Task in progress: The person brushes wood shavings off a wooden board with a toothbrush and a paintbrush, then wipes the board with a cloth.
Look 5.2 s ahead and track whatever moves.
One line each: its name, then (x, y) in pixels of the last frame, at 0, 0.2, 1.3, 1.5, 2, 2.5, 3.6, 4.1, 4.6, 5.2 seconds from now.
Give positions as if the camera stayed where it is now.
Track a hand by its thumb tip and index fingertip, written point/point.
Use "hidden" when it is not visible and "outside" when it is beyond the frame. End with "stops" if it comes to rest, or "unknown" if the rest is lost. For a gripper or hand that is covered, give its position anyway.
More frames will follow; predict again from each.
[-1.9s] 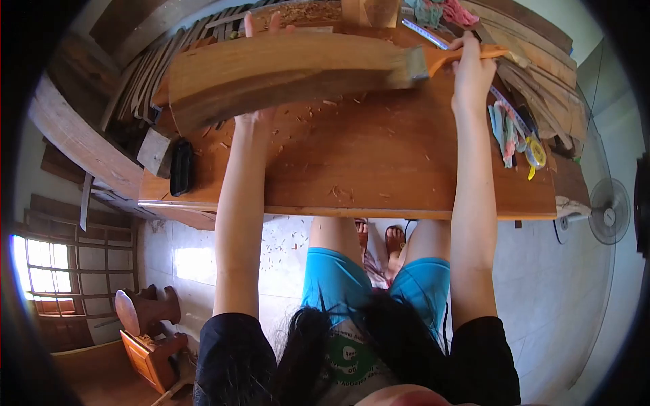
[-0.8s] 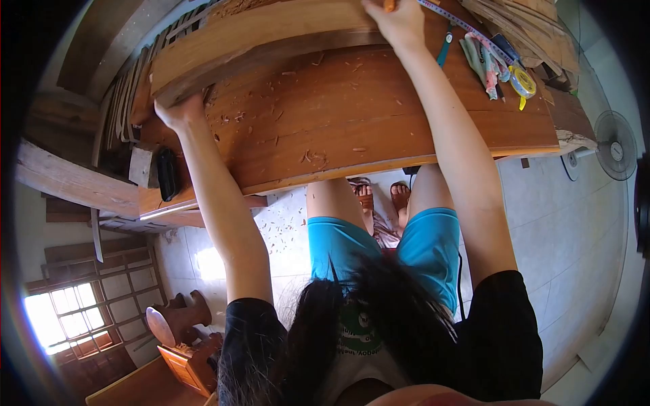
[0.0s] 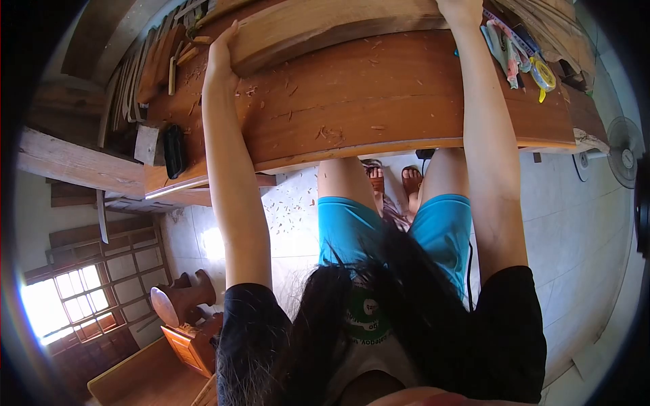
orange-handled paintbrush: hidden hidden outside outside outside outside (485, 81) (460, 62) (463, 59) (464, 49)
left hand: (232, 20)/(242, 20) (235, 21)/(243, 18) (236, 25)/(251, 26) (238, 25)/(254, 26) (240, 24)/(256, 27) (241, 24)/(258, 27) (225, 29)/(238, 25) (241, 30)/(253, 27) (248, 29)/(264, 28) (259, 56)/(241, 51)
right hand: outside outside outside outside outside outside (509, 109)/(506, 92) (455, 85)/(456, 59) (446, 85)/(457, 53) (467, 78)/(464, 52)

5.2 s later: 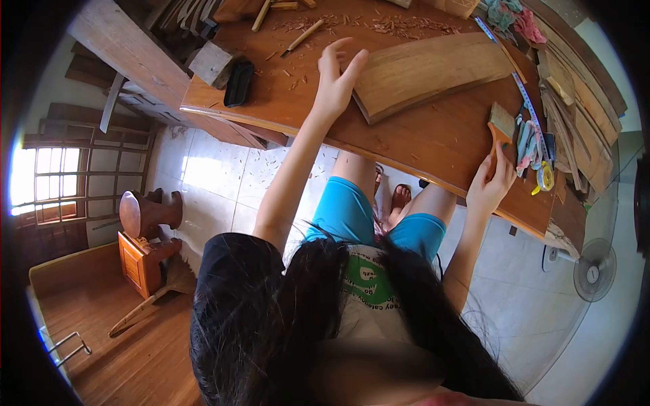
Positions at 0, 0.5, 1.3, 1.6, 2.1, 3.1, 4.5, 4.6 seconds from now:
thick wooden board: (435, 71) (438, 72) (428, 75) (435, 67) (443, 58) (427, 64) (430, 49) (429, 51)
orange-handled paintbrush: (500, 135) (500, 140) (484, 129) stops
small light blue and pink cloth: (529, 145) (529, 145) (529, 145) (529, 145) (525, 137) (482, 110) (463, 62) (449, 56)
left hand: (367, 61)/(350, 43) (391, 114)/(361, 52) (360, 104)/(347, 43) (366, 97)/(349, 39) (372, 89)/(352, 30) (360, 102)/(318, 65) (336, 65)/(333, 19) (334, 69)/(338, 22)
right hand: (489, 156)/(498, 140) (491, 158)/(504, 150) (485, 158)/(498, 146) (526, 127)/(537, 107) (526, 144)/(543, 120) (501, 107)/(497, 106) (470, 62)/(473, 46) (454, 61)/(454, 42)

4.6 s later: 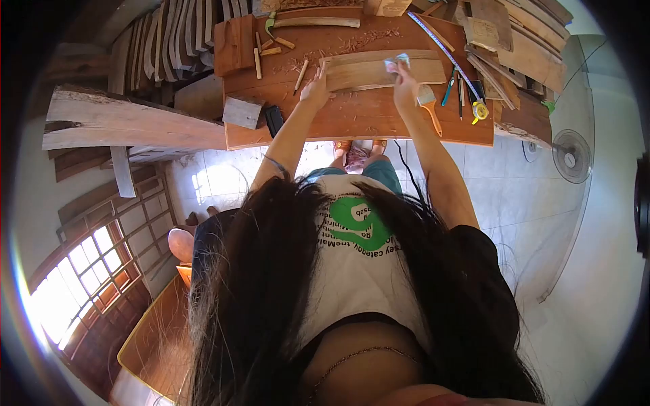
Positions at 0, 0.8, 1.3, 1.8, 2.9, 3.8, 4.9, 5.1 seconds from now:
small light blue and pink cloth: (396, 64) (418, 75) (416, 74) (417, 74) (423, 74) (410, 72) (339, 69) (347, 70)
right hand: (400, 75)/(398, 62) (400, 82)/(416, 70) (399, 88)/(414, 69) (399, 89)/(414, 69) (404, 81)/(422, 69) (392, 81)/(408, 67) (340, 97)/(333, 71) (348, 97)/(342, 72)

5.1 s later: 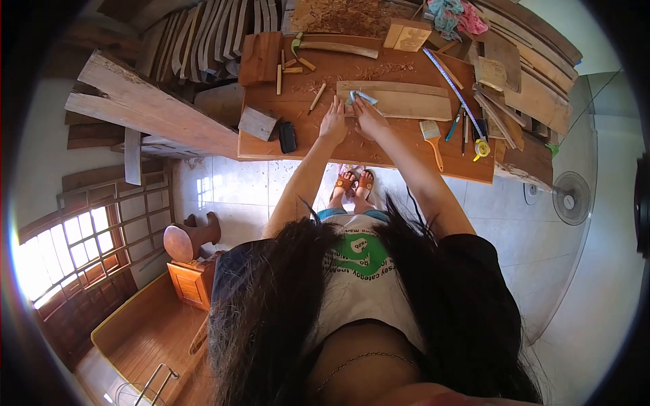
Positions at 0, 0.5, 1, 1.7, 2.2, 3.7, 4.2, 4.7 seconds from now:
small light blue and pink cloth: (361, 98) (404, 100) (432, 109) (431, 107) (353, 92) (428, 108) (441, 111) (361, 88)
left hand: (343, 125)/(340, 98) (346, 109)/(333, 96) (345, 109)/(338, 100) (342, 111)/(336, 101) stops
right hand: (358, 123)/(356, 99) (385, 117)/(392, 97) (411, 119)/(427, 102) (412, 112)/(424, 101) (346, 113)/(342, 94) (414, 123)/(426, 105) (421, 114)/(438, 104) (353, 111)/(354, 87)

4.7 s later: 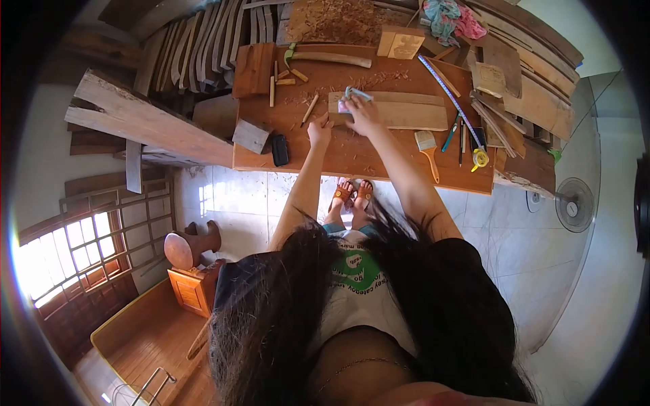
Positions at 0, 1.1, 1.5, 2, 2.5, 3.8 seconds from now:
small light blue and pink cloth: (353, 98) (429, 100) (432, 108) (431, 118) (360, 114) (446, 120)
right hand: (345, 123)/(346, 98) (406, 109)/(425, 94) (407, 121)/(430, 106) (402, 137)/(428, 116) (345, 144)/(353, 115) (430, 119)/(444, 117)

